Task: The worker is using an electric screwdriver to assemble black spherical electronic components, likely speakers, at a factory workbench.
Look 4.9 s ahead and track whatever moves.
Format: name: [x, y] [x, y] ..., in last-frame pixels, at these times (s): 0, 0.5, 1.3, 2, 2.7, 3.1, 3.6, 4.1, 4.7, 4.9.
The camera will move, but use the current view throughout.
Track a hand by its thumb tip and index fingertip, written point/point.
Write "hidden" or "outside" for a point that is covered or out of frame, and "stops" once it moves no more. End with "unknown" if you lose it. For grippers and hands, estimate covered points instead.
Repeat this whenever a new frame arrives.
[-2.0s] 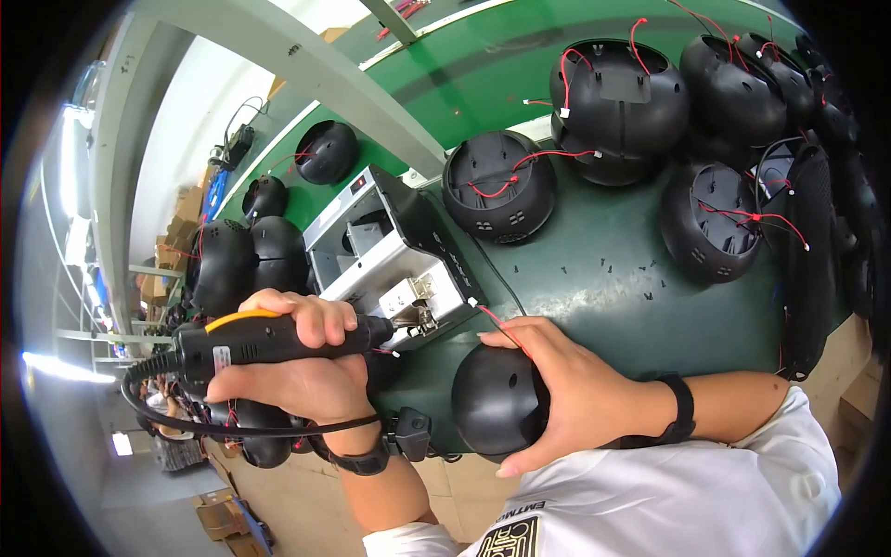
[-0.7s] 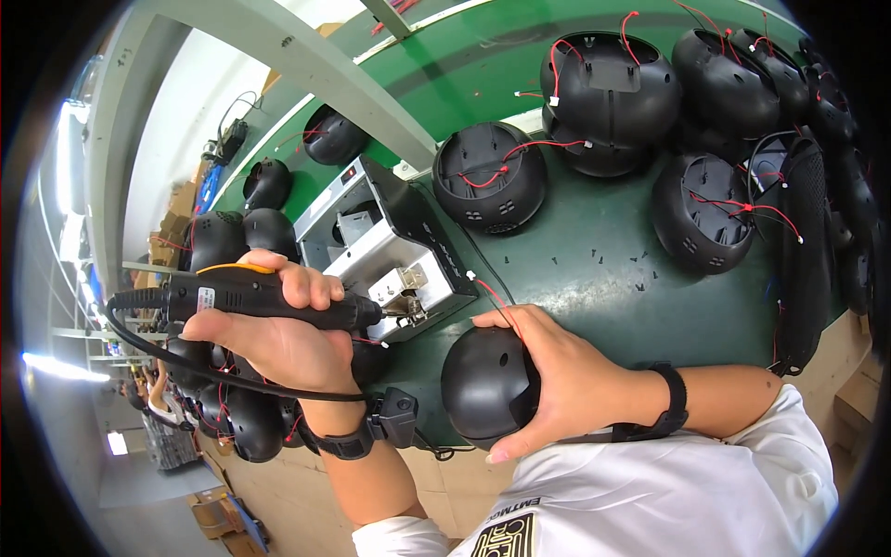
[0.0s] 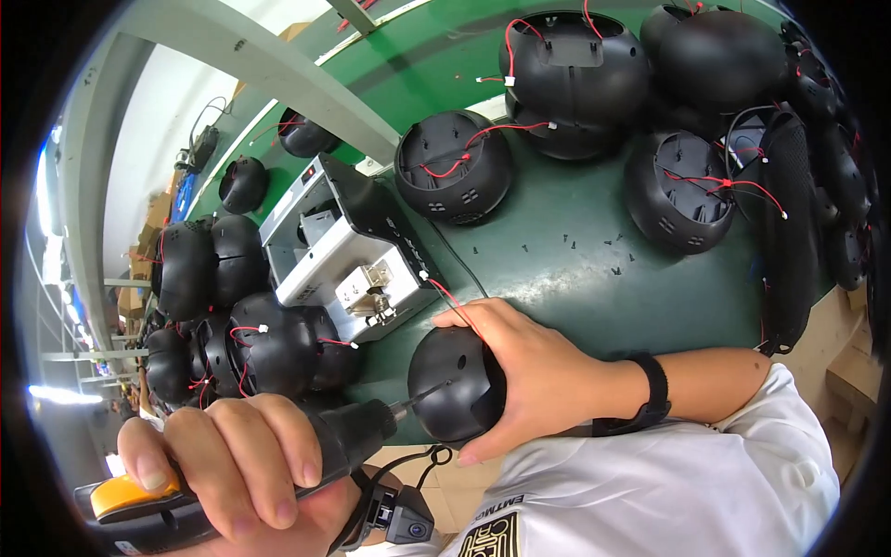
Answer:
black and yellow electric screwdriver: [230, 473] [238, 449] [358, 482] [225, 294] [221, 411] [241, 360] [279, 345] [297, 335] [230, 286] [248, 298]
right hand: [470, 452]/[446, 319] [469, 452]/[448, 322] [459, 441]/[449, 307] [482, 449]/[437, 308] [486, 436]/[414, 321] [483, 439]/[411, 327] [481, 441]/[409, 334] [474, 441]/[413, 338] [495, 448]/[428, 362] [499, 443]/[437, 352]

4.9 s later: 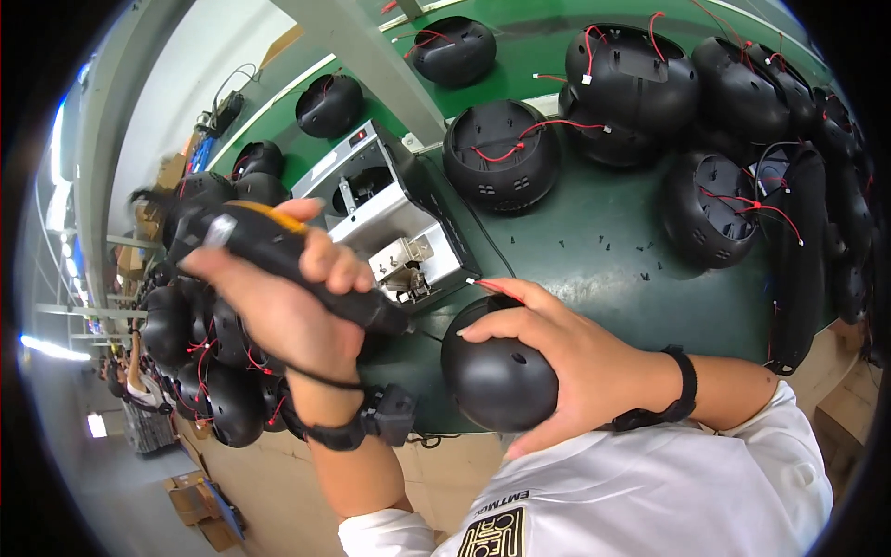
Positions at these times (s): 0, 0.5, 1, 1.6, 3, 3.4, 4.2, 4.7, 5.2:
black and yellow electric screwdriver: [276, 256] [210, 325] [271, 272] [265, 321] [516, 372] [522, 359] [365, 474] [243, 259] [252, 416]
black spherical speaker housing: [500, 366] [505, 364] [510, 362] [512, 360] [627, 5] [652, 22] stops
black spherical speaker housing: [454, 52] [454, 52] [454, 52] [454, 52] [454, 52] [454, 52] [594, 200] [519, 357] [539, 373]
left hand: [176, 264]/[307, 206] [103, 347]/[191, 256] [165, 277]/[288, 211] [147, 316]/[251, 252] [533, 383]/[500, 371] [526, 374]/[503, 351] [408, 462]/[378, 402] [173, 316]/[287, 211] [173, 500]/[225, 341]
right hand: [522, 436]/[474, 336] [530, 429]/[482, 333] [531, 426]/[491, 327] [529, 427]/[495, 326] [630, 36]/outside outside [659, 325]/[513, 77] [569, 438]/[499, 428] [553, 447]/[531, 325]

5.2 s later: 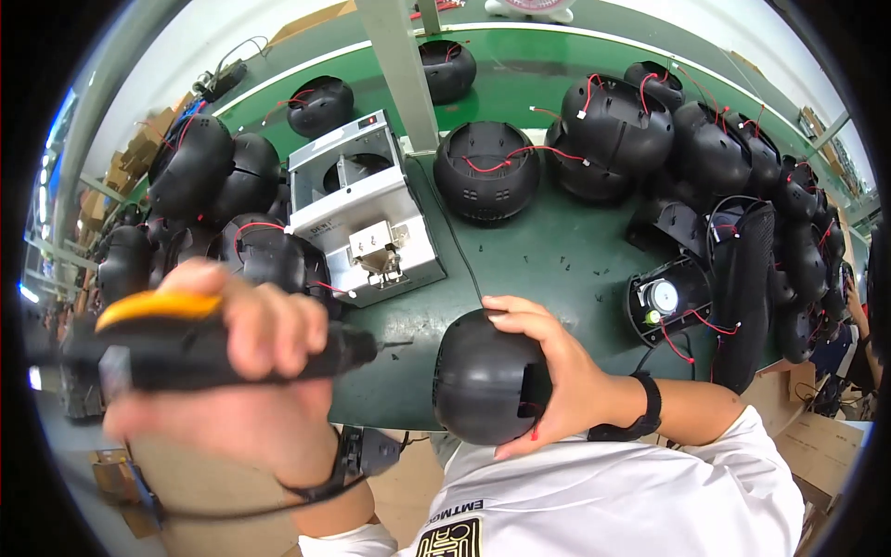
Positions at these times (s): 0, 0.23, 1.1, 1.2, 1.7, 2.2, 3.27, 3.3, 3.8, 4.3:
black and yellow electric screwdriver: [223, 348] [208, 467] [450, 355] [456, 357] [209, 331] [230, 240] [201, 365] [218, 354] [393, 333] [349, 365]
black spherical speaker housing: [491, 377] [488, 378] [796, 115] hidden [554, 366] [480, 358] [479, 383] [479, 387] [549, 356] [536, 390]
right hand: [502, 449]/[495, 321] [502, 448]/[489, 351] [759, 355]/[772, 80] [779, 385]/[804, 108] [598, 428]/[562, 284] [499, 428]/[471, 318] [498, 450]/[477, 367] [500, 449]/[480, 371] [549, 441]/[589, 386] [550, 483]/[554, 453]

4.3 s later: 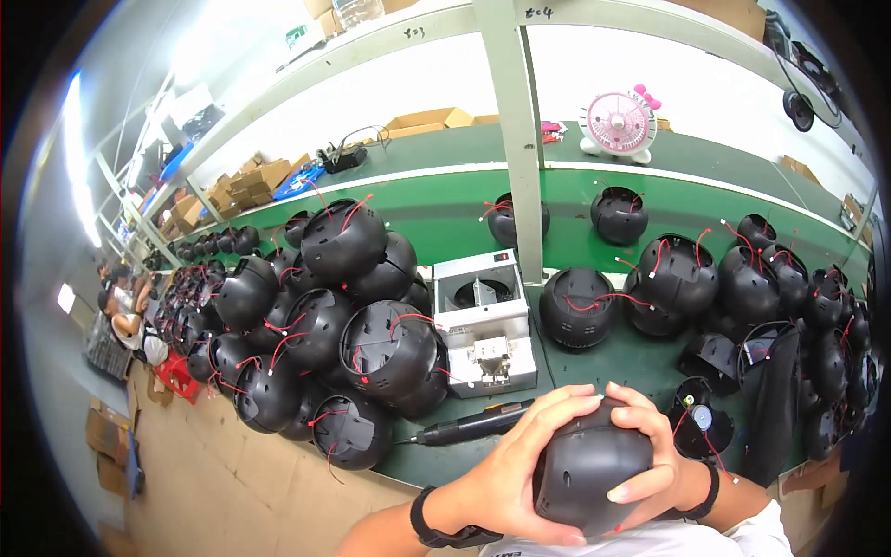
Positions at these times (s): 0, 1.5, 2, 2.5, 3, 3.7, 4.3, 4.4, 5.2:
black spherical speaker housing: [596, 466] hidden [806, 483] [815, 448] [801, 453] [790, 435] stops
black spherical speaker housing: [618, 216] [613, 216] [631, 211] [636, 209] [642, 210] [613, 171] [809, 340] [814, 362] [847, 411]
left hand: [576, 541]/[593, 398] [617, 203]/[629, 159] [634, 237]/[651, 192] [634, 226]/[657, 188] [651, 223]/[658, 197] [633, 179]/[634, 146] [799, 404]/[842, 317] [793, 433]/[844, 357] unknown

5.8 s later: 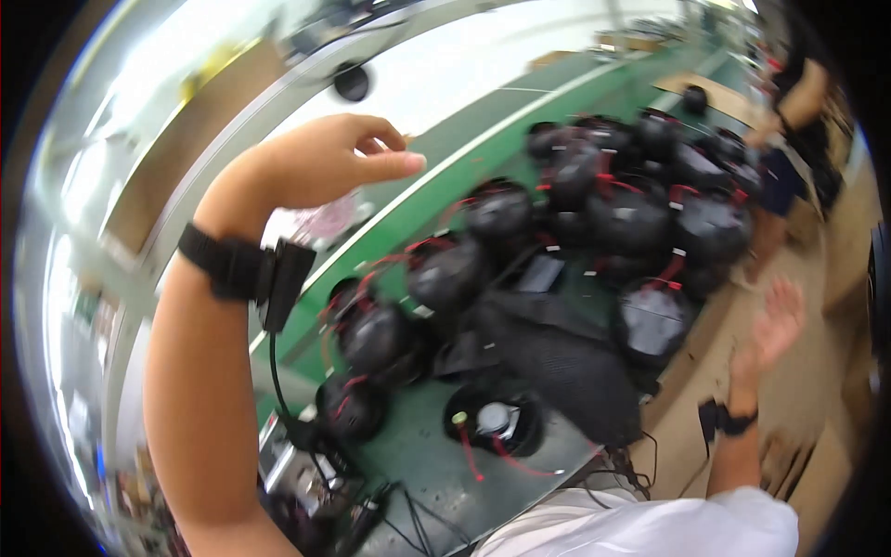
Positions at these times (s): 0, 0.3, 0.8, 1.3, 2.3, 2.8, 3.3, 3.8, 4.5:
black and yellow electric screwdriver: hidden [375, 522] [375, 522] [375, 522] [375, 522] [376, 523] outside outside [229, 482]
black spherical speaker housing: [351, 302] [351, 302] [370, 285] [395, 335] [493, 496] [481, 507] [434, 505] [423, 534] [407, 527]
left hand: [421, 165]/[398, 159] [301, 285]/[284, 254] [367, 297]/[371, 260] [247, 507]/[180, 454] [399, 538]/[389, 538] [376, 530]/[346, 504] outside outside [187, 514]/[226, 461]
right hand: [756, 314]/[789, 284] [572, 474]/[589, 447] [565, 495]/[574, 475] [536, 556]/[518, 529] [546, 539]/[460, 472] outside/[461, 454] outside/[405, 457] outside/[396, 545] outside/[383, 553]

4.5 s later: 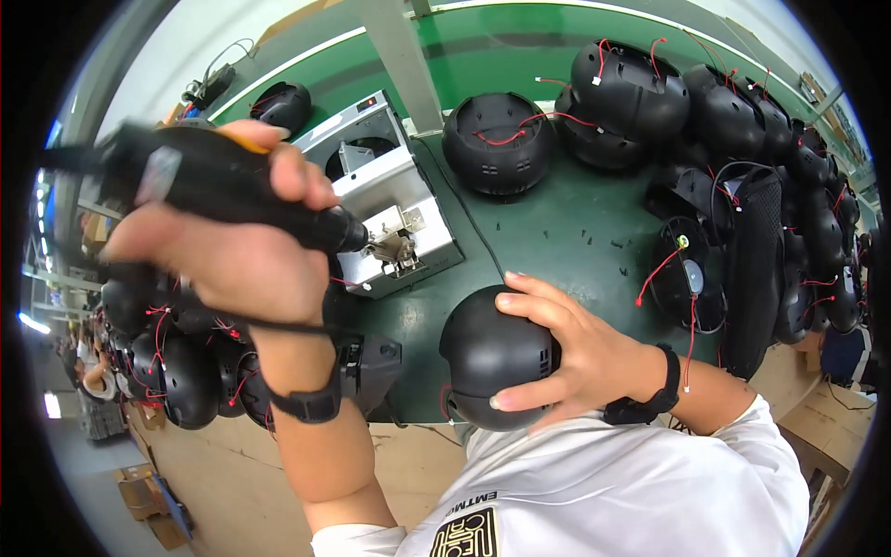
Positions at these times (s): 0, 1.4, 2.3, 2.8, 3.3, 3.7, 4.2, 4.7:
black and yellow electric screwdriver: [230, 188] [349, 448] [216, 302] [266, 421] [392, 435] [256, 314] [269, 206] [252, 201]
black spherical speaker housing: [500, 356] [502, 359] [486, 347] [474, 353] [489, 347] [484, 369] [498, 342] [485, 338]
left hand: [95, 268]/[260, 131] [376, 511]/[358, 446] [59, 376]/[195, 194] unknown
right hand: [530, 424]/[496, 403] [516, 439]/[517, 287] [493, 425]/[490, 278] [482, 429]/[477, 280] [500, 433]/[491, 281] [516, 432]/[477, 295] [517, 429]/[481, 290] [499, 419]/[474, 275]

